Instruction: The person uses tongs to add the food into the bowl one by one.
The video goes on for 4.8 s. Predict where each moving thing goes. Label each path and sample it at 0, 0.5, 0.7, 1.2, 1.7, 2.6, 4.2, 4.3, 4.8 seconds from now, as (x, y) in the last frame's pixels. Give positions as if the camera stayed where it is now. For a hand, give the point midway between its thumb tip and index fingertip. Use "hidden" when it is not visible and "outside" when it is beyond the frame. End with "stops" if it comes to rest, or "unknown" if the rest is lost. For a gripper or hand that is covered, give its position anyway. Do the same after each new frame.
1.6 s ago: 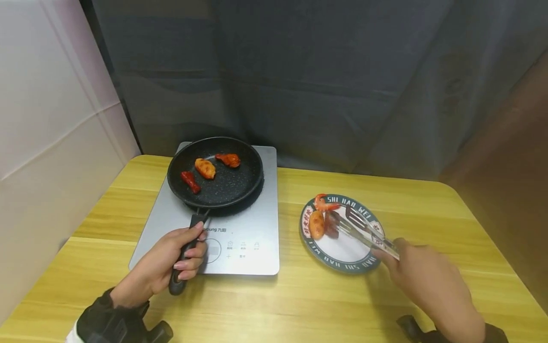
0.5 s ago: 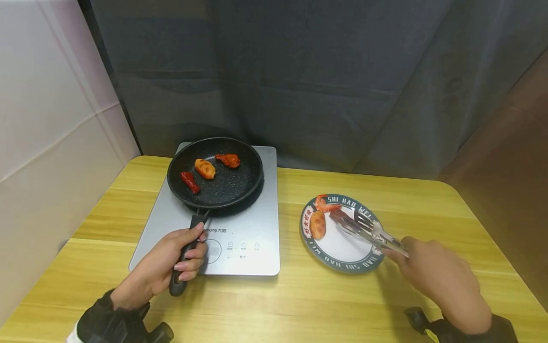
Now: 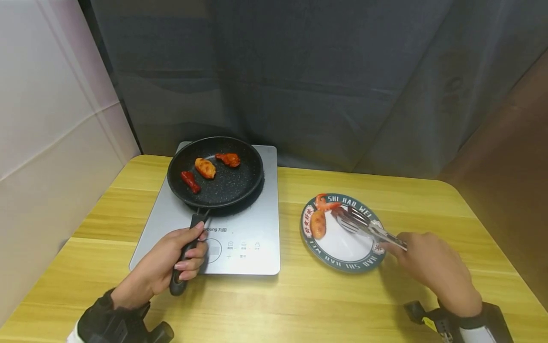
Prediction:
metal tongs: (370, 229) (372, 227) (373, 227) (365, 221) (338, 198) (271, 168) (249, 172) stops
brown meat slab: (341, 214) (340, 214) (340, 213) (332, 206) (300, 184) (243, 165) (233, 176) stops
right hand: (395, 252) (396, 248) (397, 248) (391, 241) (363, 215) (304, 184) (276, 182) stops

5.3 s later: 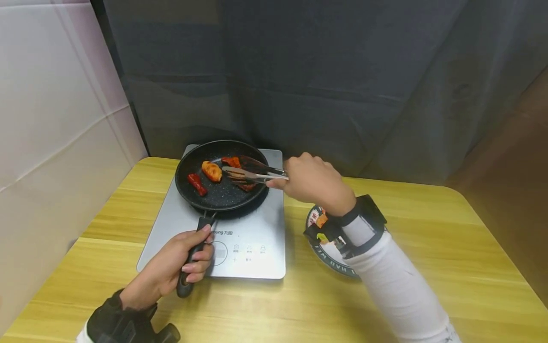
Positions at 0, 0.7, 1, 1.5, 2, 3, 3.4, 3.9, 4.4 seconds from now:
metal tongs: (254, 173) (308, 184) (329, 199) (349, 232) (351, 238) (359, 230) (349, 219) (302, 201) (263, 189)
orange chicken wing: (321, 221) (321, 221) (321, 221) (321, 221) (328, 231) (328, 216) (317, 204) (266, 187) (232, 180)
right hand: (288, 188) (335, 201) (355, 216) (376, 249) (377, 258) (383, 251) (375, 243) (327, 219) (295, 206)

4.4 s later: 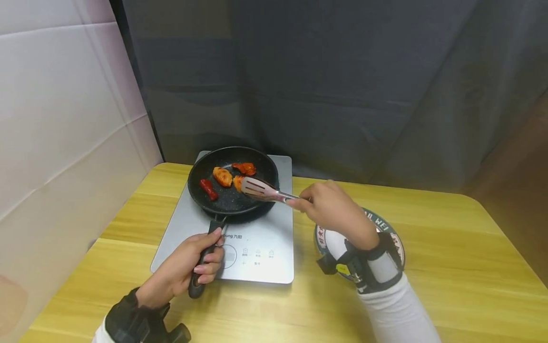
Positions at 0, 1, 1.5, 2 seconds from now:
metal tongs: (271, 193) (258, 192) (256, 190) hidden
orange chicken wing: (241, 184) (236, 192) (239, 197) (240, 198)
right hand: (302, 210) (284, 202) (285, 200) unknown

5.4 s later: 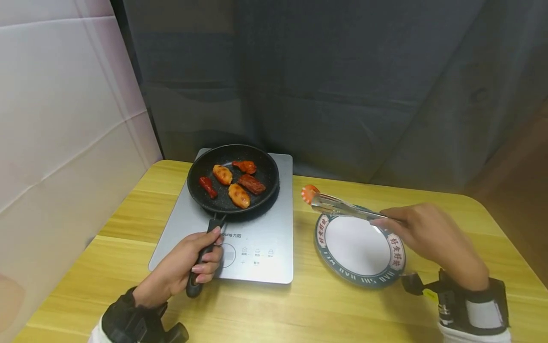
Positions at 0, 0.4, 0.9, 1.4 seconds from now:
metal tongs: (351, 210) (299, 194) (254, 190) hidden
shrimp: (311, 194) (258, 188) (218, 194) hidden
right hand: (380, 223) (332, 202) (284, 192) unknown

